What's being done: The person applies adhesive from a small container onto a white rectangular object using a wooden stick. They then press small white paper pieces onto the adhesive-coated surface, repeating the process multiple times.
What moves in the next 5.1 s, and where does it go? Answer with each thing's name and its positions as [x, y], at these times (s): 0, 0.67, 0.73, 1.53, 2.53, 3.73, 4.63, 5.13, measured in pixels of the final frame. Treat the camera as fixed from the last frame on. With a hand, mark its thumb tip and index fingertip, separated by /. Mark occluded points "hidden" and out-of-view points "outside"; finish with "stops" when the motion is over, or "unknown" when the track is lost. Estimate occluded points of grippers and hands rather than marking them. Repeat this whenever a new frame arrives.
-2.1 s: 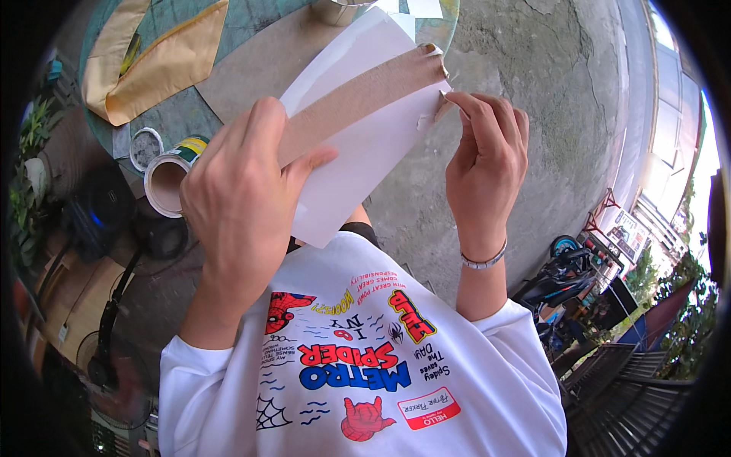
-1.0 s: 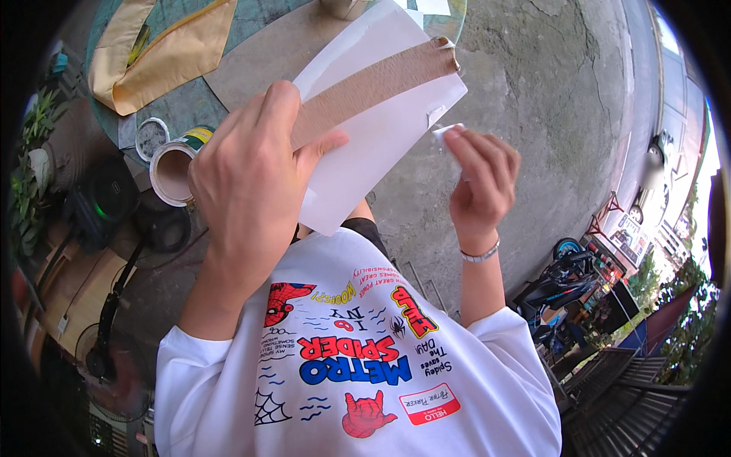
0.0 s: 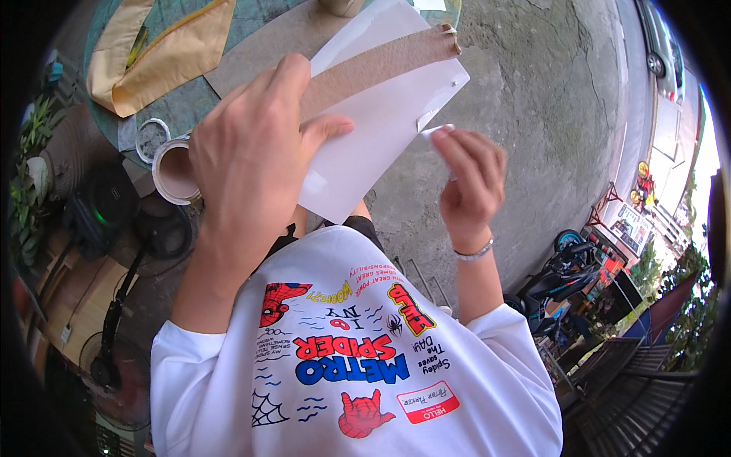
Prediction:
small smeared white card: [435, 133] [408, 149] [399, 152] [425, 123] [417, 133] [370, 173] [366, 177] [356, 199]
left hand: [332, 125]/[291, 92] [352, 132]/[294, 99] [344, 130]/[294, 98] [327, 118]/[287, 86] [341, 121]/[290, 84] [329, 120]/[291, 92] stops
right hand: [449, 153]/[441, 124] [429, 185]/[418, 153] [422, 192]/[409, 161] [448, 154]/[432, 121] [440, 167]/[423, 134] [390, 207]/[375, 183] [392, 205]/[373, 181] [355, 235]/[349, 218]

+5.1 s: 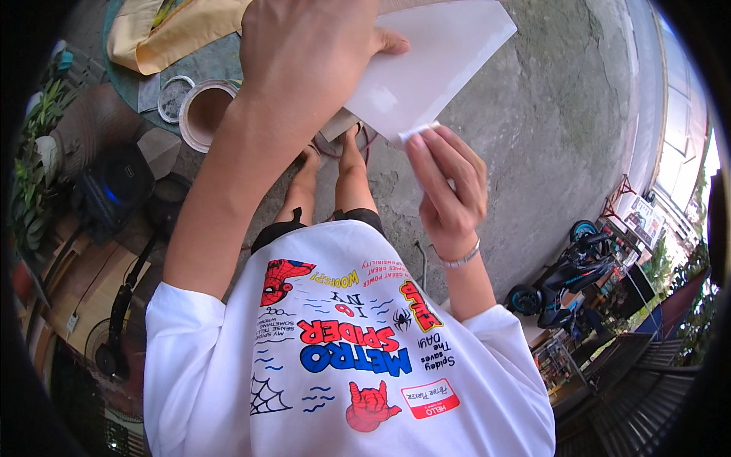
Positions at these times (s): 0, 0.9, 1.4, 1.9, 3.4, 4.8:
flat wooden stick: hidden hidden hidden hidden [166, 149] [394, 179]
small smeared white card: [416, 133] [398, 169] [439, 120] [386, 170] [447, 192] [527, 7]
left hand: [398, 40]/[367, 1] [399, 38]/[369, 1] [398, 40]/[365, 0] [395, 40]/[358, 4] [208, 158]/[206, 179] [445, 191]/[432, 195]
right hand: [411, 174]/[410, 149] [407, 193]/[403, 164] [438, 163]/[435, 128] [411, 199]/[395, 172] [452, 190]/[447, 182] [534, 6]/outside

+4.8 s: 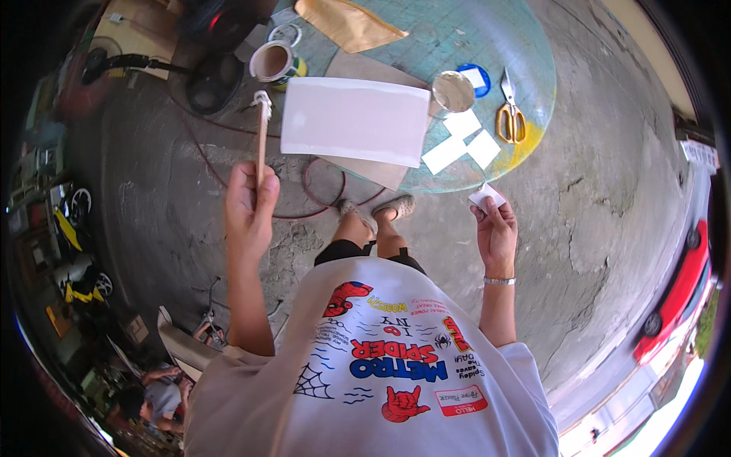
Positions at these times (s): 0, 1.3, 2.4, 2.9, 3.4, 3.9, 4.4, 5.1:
white rectangular box: [355, 119] [355, 119] [355, 119] [355, 119] [355, 119] [355, 119] [347, 129] [337, 133]
flat wooden stick: [262, 143] [345, 78] [277, 126] [376, 214] [522, 123] [554, 137] [558, 131] [542, 139]
small smeared white card: [487, 198] [447, 160] [474, 145] [486, 154] [521, 170] [555, 189] [557, 174] [541, 185]
left hand: [271, 176]/[268, 175] [357, 110]/[325, 99] [310, 125]/[293, 142] [392, 227]/[404, 213] [525, 139]/[528, 136] [464, 171]/[469, 159] [416, 176]/[388, 155] [404, 153]/[392, 147]
right hand: [491, 200]/[487, 188] [462, 180]/[442, 173] [475, 154]/[468, 138] [494, 151]/[483, 149] [547, 175]/[536, 186] [561, 170]/[543, 172] [565, 162]/[551, 160] [550, 168]/[537, 175]

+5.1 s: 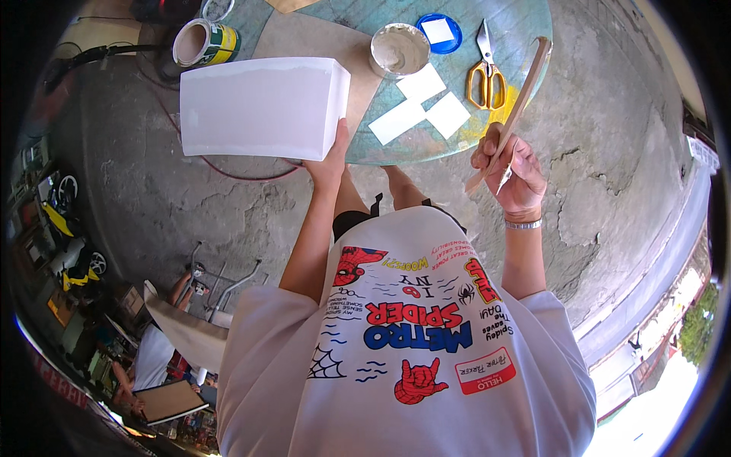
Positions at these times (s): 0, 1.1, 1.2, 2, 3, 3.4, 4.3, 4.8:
white rectangular box: [263, 109] [277, 124] [279, 122] [277, 122] [271, 125] stops
flat wooden stick: [513, 117] [523, 100] [521, 100] [475, 96] [286, 75] [277, 134] [393, 161] [411, 135]
small smeared white card: [505, 178] [511, 153] [510, 153] [475, 147] [379, 154] [476, 104] [441, 36] [441, 36]
white paper strip: [397, 121] [397, 121] [397, 121] [397, 121] [397, 121] [397, 121] [397, 121] [446, 134]
left hand: [343, 123]/[329, 116] [255, 150]/[258, 129] [256, 147]/[259, 127] [256, 141]/[260, 124] [285, 90]/[301, 70] [271, 147]/[293, 135] [401, 165]/[396, 165] [438, 145]/[426, 136]
right hand: [520, 158]/[501, 163] [523, 145]/[505, 144] [521, 146]/[504, 144] [478, 142]/[466, 143] [385, 150]/[372, 148] [485, 101]/[481, 100] [412, 123]/[430, 107] [476, 127]/[482, 127]

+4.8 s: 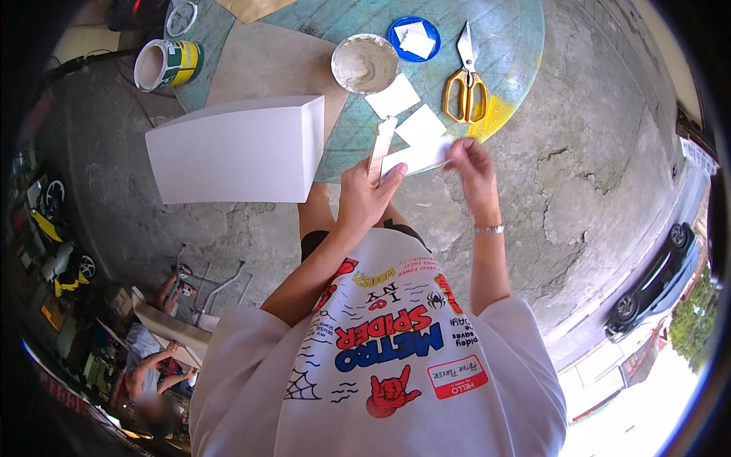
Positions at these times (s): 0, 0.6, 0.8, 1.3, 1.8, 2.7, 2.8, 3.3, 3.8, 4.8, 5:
flat wooden stick: [378, 158] [359, 154] [361, 152] [364, 147] [362, 146] [375, 129] [374, 126] [384, 144] [407, 177] [448, 94] [432, 67]
white paper strip: [416, 157] [406, 154] [409, 148] [411, 144] [395, 147] [390, 146] [388, 143] [383, 137] stops
small white paper square: hidden hidden hidden hidden [432, 136] [439, 115] [437, 115] [450, 121] [464, 118] [423, 121] [416, 121]
yellow-handled scissors: [467, 78] [487, 99] [485, 188] [440, 193] [433, 192] [482, 67] stops
left hand: [406, 169]/[394, 157] [391, 161]/[390, 165] [392, 154]/[391, 157] [396, 151]/[395, 154] [396, 150]/[392, 155] [389, 150]/[374, 137] [390, 146]/[373, 133] [373, 152]/[400, 159] [410, 191]/[393, 161] [453, 130]/[438, 116] [412, 134]/[369, 106]
right hand: [452, 143]/[459, 143] [488, 108]/[481, 106] [479, 212]/[468, 189] [433, 225]/[437, 208] [424, 210]/[431, 211] [453, 105]/[466, 88] [437, 122]/[447, 101] [446, 123]/[449, 119] [461, 120]/[463, 115] [459, 131]/[456, 87] [466, 88]/[454, 62]

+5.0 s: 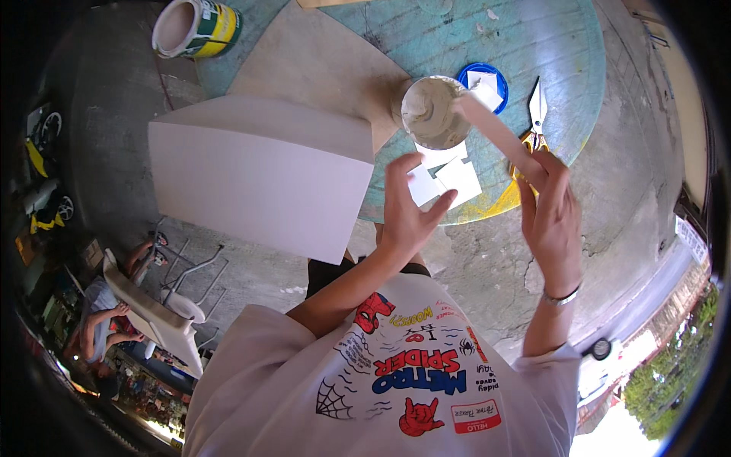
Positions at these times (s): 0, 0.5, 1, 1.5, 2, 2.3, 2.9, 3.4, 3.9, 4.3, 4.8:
flat wooden stick: [506, 142] [446, 116] [433, 113] [434, 113] [435, 113] [482, 92] [501, 65] [419, 16] [348, 45] [336, 90] [221, 139]
small white paper square: [456, 176] [456, 176] [456, 176] [456, 176] [456, 176] [456, 176] [456, 176] [452, 168] [517, 174] [579, 191] [572, 199]
left hand: [454, 195]/[418, 152] [455, 137]/[396, 96] [452, 135]/[400, 100] [454, 133]/[401, 101] [453, 131]/[401, 104] [459, 170]/[390, 127] [503, 103]/[485, 62] [456, 43]/[430, 23] [366, 33]/[358, 21] [341, 79]/[334, 43] [277, 120]/[245, 69]
right hand: [531, 176]/[532, 148] [479, 128]/[482, 133] [459, 116]/[462, 114] [466, 117]/[470, 118] [451, 113]/[457, 110] [537, 111]/[530, 112] [563, 127]/[572, 118] [444, 171]/[463, 160] [510, 174]/[511, 161] [558, 185]/[555, 135] [546, 201]/[542, 151]

